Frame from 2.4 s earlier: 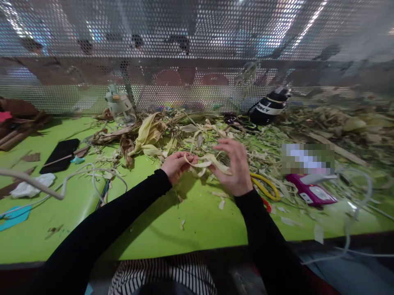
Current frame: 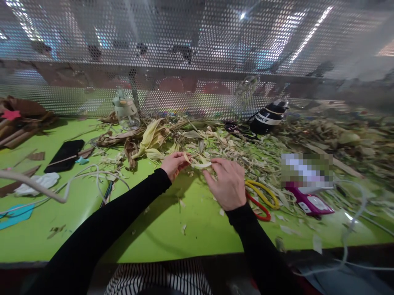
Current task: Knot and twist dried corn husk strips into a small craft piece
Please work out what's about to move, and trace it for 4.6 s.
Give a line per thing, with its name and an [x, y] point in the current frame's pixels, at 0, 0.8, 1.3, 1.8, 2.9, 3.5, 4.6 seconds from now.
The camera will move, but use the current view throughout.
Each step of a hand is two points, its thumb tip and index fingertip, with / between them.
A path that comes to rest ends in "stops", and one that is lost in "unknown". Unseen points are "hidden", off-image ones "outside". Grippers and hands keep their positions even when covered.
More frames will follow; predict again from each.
pale corn husk strips: [198, 165] [202, 161] [202, 161] [199, 164] [200, 172] [199, 171] [196, 180]
left hand: [191, 159]/[189, 156] [206, 171]/[200, 167] [203, 166]/[196, 164] [203, 164]/[196, 164] [212, 183]/[204, 180] [210, 177]/[208, 178] [205, 195]/[202, 192]
right hand: [206, 171]/[207, 172] [203, 164]/[203, 168] [206, 167]/[205, 165] [205, 171]/[203, 173] [206, 169]/[200, 166] [208, 170]/[204, 167] [201, 184]/[190, 183]

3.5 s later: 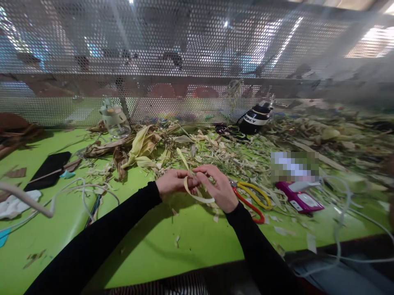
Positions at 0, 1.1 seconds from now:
pale corn husk strips: [188, 176] [186, 186]
left hand: [199, 182]/[198, 183] [195, 202]/[193, 198]
right hand: [198, 174]/[193, 172] [191, 191]/[180, 190]

